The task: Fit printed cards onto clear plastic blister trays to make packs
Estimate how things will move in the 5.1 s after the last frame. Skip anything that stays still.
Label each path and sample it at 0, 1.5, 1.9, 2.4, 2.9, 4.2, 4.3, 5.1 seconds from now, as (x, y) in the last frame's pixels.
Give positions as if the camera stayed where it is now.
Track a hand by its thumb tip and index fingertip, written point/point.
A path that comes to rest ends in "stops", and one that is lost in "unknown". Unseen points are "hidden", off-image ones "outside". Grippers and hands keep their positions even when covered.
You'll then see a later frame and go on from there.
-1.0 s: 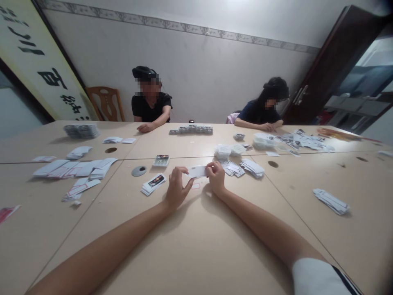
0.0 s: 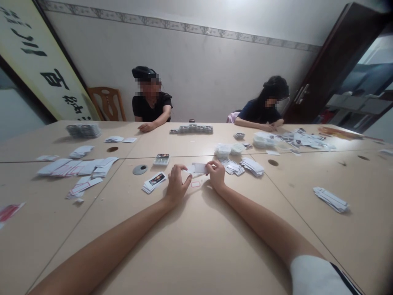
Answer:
black printed label card: (190, 170) (189, 169) (189, 168) (191, 172) (190, 173) (200, 170) (206, 165) (215, 151)
white backing paper: (200, 168) (205, 165) (246, 158) (256, 164) (251, 166) hidden hidden hidden
left hand: (189, 174)/(186, 170) (189, 176)/(188, 168) (190, 176)/(191, 168) (189, 172)/(191, 170) (191, 173)/(188, 169) (193, 175)/(190, 164) (194, 177)/(193, 165) (196, 179)/(195, 175)
right hand: (205, 162)/(205, 161) (211, 160)/(212, 158) (249, 160)/(250, 158) (256, 161)/(259, 158) (208, 165)/(209, 164) (200, 167)/(202, 169) (206, 162)/(206, 164) (205, 162)/(215, 153)

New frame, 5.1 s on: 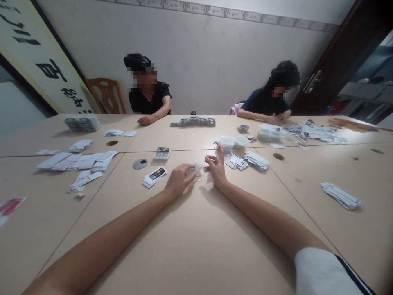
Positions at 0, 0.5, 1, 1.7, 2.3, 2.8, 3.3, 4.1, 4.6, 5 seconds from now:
black printed label card: (216, 145) (213, 144) (210, 146) (207, 152) (207, 153) (207, 153) (206, 153) stops
left hand: (196, 174)/(195, 169) (193, 168)/(193, 163) (195, 169)/(196, 163) (193, 171)/(198, 167) (194, 172)/(196, 169) (195, 171)/(197, 166) (193, 172)/(196, 165) (193, 171)/(190, 161) (192, 171)/(188, 158) (192, 165)/(189, 158)
right hand: (206, 156)/(217, 146) (199, 163)/(214, 145) (197, 166)/(212, 147) (196, 167)/(209, 152) (196, 168)/(208, 153) (197, 167)/(209, 152) (197, 167)/(208, 153) (197, 169)/(207, 151) (198, 168)/(208, 154) (197, 165)/(206, 152)

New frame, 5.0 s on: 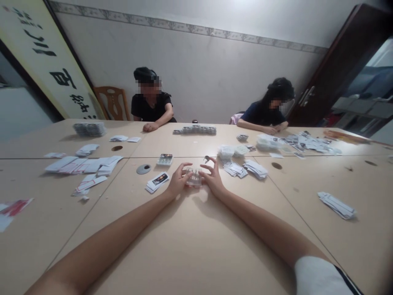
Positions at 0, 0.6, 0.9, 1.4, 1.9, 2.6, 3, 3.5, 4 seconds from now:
clear plastic blister tray: (195, 178) (185, 110) (194, 118) (202, 126) (207, 132) stops
black printed label card: (207, 159) (264, 103) (262, 114) (213, 124) stops
left hand: (195, 172)/(192, 165) (187, 111)/(176, 93) (195, 124)/(179, 104) (199, 112)/(197, 109) (207, 121)/(204, 116) (204, 116)/(208, 116) stops
right hand: (200, 172)/(209, 159) (260, 106)/(269, 96) (254, 118)/(269, 101) (206, 125)/(215, 122) (211, 124)/(216, 126) (214, 121)/(217, 124) stops

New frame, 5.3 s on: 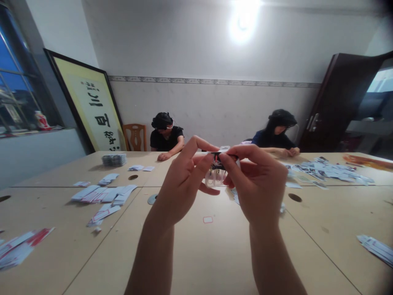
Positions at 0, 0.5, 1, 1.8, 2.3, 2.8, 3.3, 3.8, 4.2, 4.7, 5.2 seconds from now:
clear plastic blister tray: (220, 169) (220, 168) (218, 168) (219, 167) (215, 164) (212, 160) (212, 161) (212, 160) (214, 162) (215, 164) (216, 166)
black printed label card: (223, 161) (224, 159) (221, 158) (222, 159) (217, 156) (212, 156) (212, 158) (211, 157) (219, 157) stops
left hand: (218, 156)/(218, 156) (226, 164)/(216, 155) (227, 169)/(212, 156) (224, 166)/(211, 156) (218, 159)/(206, 152) (209, 151)/(202, 151) (211, 149)/(206, 152) (211, 148)/(204, 152) (212, 149)/(206, 153) (213, 150)/(207, 155) (213, 153)/(208, 157)
right hand: (222, 156)/(226, 160) (221, 155)/(225, 158) (219, 155)/(224, 158) (219, 155)/(224, 156) (217, 155)/(227, 158) (215, 160)/(217, 162) (214, 159)/(217, 162) (211, 161)/(215, 163) (217, 154)/(225, 158) (219, 153)/(227, 158) (221, 153)/(229, 159)

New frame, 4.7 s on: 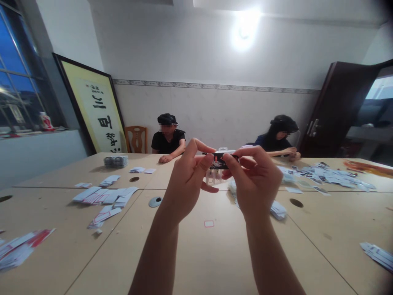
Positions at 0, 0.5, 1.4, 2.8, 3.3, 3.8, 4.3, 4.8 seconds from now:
right hand: (224, 156)/(232, 162) (226, 157)/(234, 163) (230, 158)/(238, 166) (226, 154)/(239, 162) (231, 153)/(238, 163) (238, 155)/(244, 165) (237, 155)/(245, 164) (236, 155)/(247, 162)

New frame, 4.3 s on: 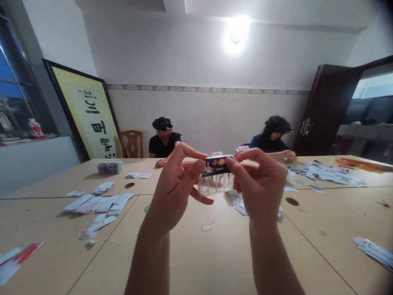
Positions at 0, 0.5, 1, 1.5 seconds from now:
left hand: (208, 160)/(202, 164) (206, 159)/(199, 162) (204, 159)/(198, 161) (209, 168)/(198, 159)
right hand: (228, 158)/(236, 167) (227, 159)/(238, 165) (226, 158)/(232, 158) (223, 157)/(227, 155)

